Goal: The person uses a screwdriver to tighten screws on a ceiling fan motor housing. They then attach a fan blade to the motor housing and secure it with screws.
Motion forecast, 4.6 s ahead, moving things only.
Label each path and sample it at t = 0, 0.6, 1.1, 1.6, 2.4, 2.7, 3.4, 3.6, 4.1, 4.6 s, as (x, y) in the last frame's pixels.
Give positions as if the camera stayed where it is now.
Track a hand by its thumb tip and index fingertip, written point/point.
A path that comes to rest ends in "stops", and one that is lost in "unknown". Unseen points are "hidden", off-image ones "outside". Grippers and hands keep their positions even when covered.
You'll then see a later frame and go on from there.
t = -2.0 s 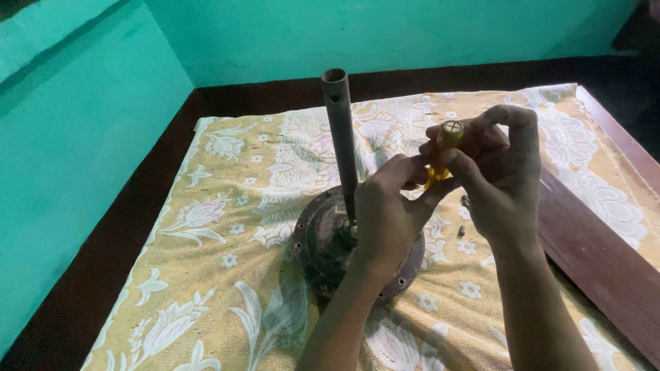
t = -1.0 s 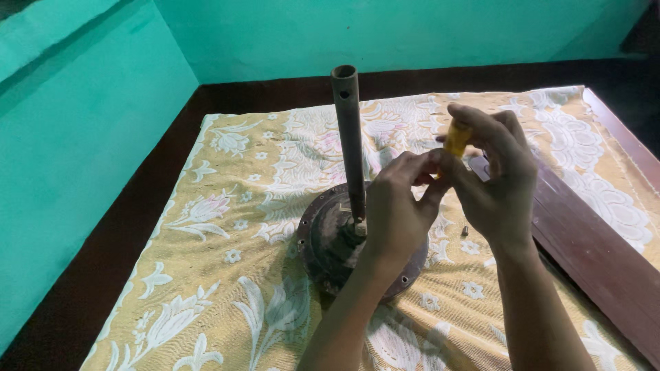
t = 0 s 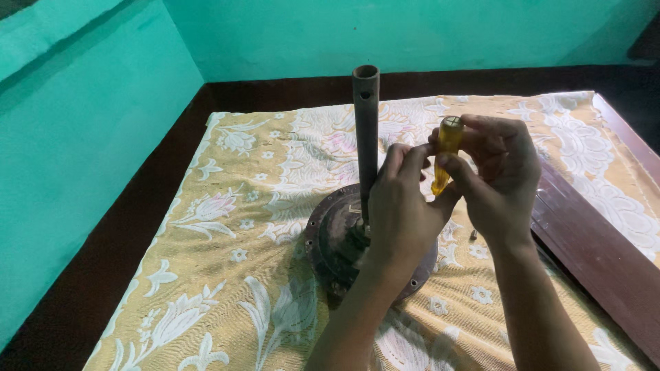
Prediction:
yellow-handled screwdriver: (442, 173) (447, 173) (471, 172) (461, 180) (463, 186) (451, 182) (448, 188) (443, 194) (436, 215) (444, 178)
ceiling fan motor housing with downrod: (361, 239) (361, 239) (361, 239) (361, 239) (375, 242) (373, 242) stops
left hand: (456, 182)/(433, 152) (460, 182)/(449, 167) (478, 188)/(455, 163) (464, 198)/(450, 171) (396, 200)/(354, 187) (396, 190)/(384, 205) (390, 188)/(380, 203) (389, 189)/(379, 205) (390, 189)/(388, 202) (389, 190)/(385, 202)
right hand: (439, 156)/(464, 124) (459, 146)/(468, 108) (480, 138)/(504, 116) (464, 129)/(498, 112) (484, 130)/(483, 108) (463, 109)/(466, 113) (490, 123)/(469, 111) (479, 127)/(449, 133) (462, 119)/(452, 113) (470, 103)/(452, 105)

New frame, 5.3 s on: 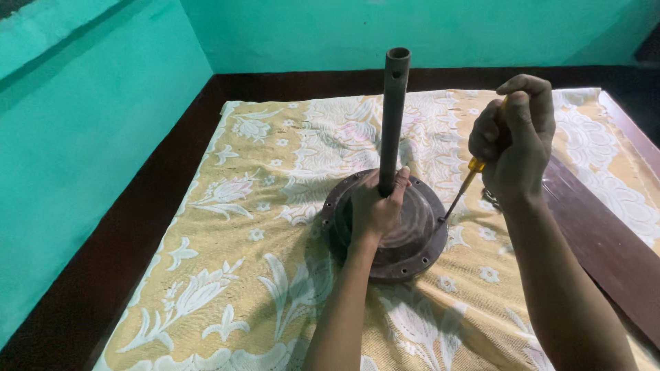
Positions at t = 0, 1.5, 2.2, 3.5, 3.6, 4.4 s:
yellow-handled screwdriver: (475, 165) (486, 166) (497, 161) (651, 199) (634, 200) (590, 291)
left hand: (408, 169)/(404, 184) (407, 171)/(404, 181) (410, 171)/(406, 181) (403, 178)/(402, 178) (403, 182)/(404, 172) (402, 191)/(412, 179)
right hand: (518, 92)/(504, 99) (521, 88)/(503, 98) (526, 93)/(506, 101) (608, 81)/(595, 84) (595, 105)/(580, 105) (542, 194)/(537, 186)

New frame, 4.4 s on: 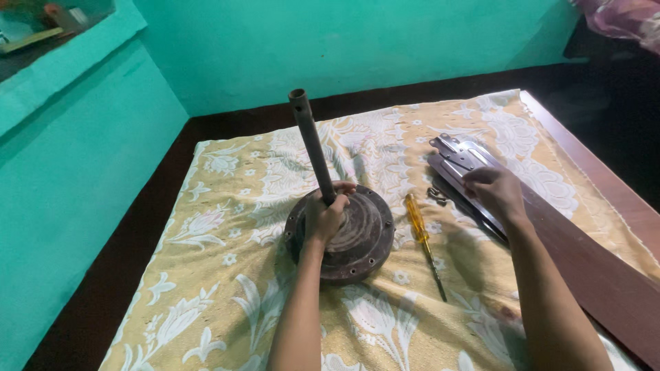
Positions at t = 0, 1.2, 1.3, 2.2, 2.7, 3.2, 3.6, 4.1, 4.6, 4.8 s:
brown fan blade: (572, 242) (572, 242) (572, 242) (572, 242) (572, 242) (572, 242) (572, 242) (559, 244) (561, 247) (560, 262)
left hand: (343, 196)/(351, 185) (349, 185)/(341, 188) (345, 185)/(339, 188) (348, 190)/(345, 189) (353, 193)/(336, 182) (356, 208)/(339, 181) (361, 214)/(324, 182) (362, 215)/(322, 190) (371, 238)/(338, 208) (381, 240)/(371, 232)
right hand: (467, 184)/(463, 178) (414, 218)/(404, 206) (415, 218)/(405, 205) (387, 209)/(385, 202) (392, 211)/(393, 203) (393, 246)/(399, 250) (450, 204)/(474, 170) (464, 225)/(483, 185) (495, 258)/(481, 212) (502, 287)/(481, 237)

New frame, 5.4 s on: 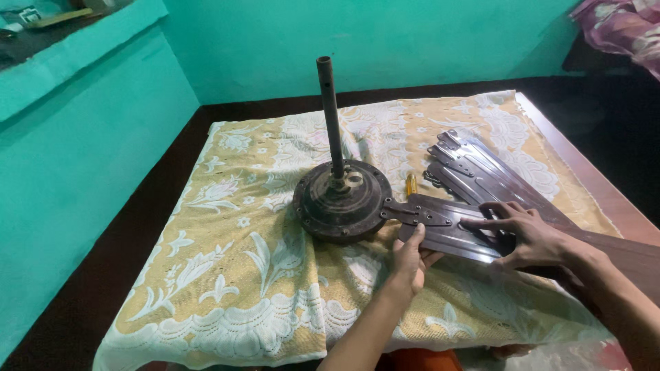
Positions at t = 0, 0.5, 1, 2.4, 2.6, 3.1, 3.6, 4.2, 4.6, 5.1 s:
brown fan blade: (536, 245) (529, 250) (534, 250) (518, 230) (519, 230) stops
right hand: (494, 276)/(468, 226) (475, 220)/(462, 203) (432, 193)/(432, 184) (396, 195)/(389, 187) (391, 196)/(386, 191) (387, 195)/(387, 192) (379, 197)/(381, 192) (379, 193)/(380, 186) (382, 196)/(378, 191) (388, 179)/(399, 182)

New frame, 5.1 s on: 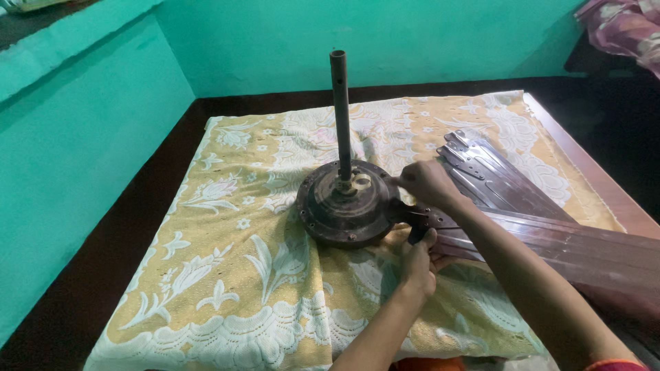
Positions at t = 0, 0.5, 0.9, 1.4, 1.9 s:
yellow-handled screwdriver: hidden (430, 160) (397, 178) (413, 144) (423, 139)
right hand: (397, 181)/(409, 184) (429, 165)/(434, 165) (410, 165)/(413, 162) (423, 154)/(421, 151) (421, 157)/(419, 148)

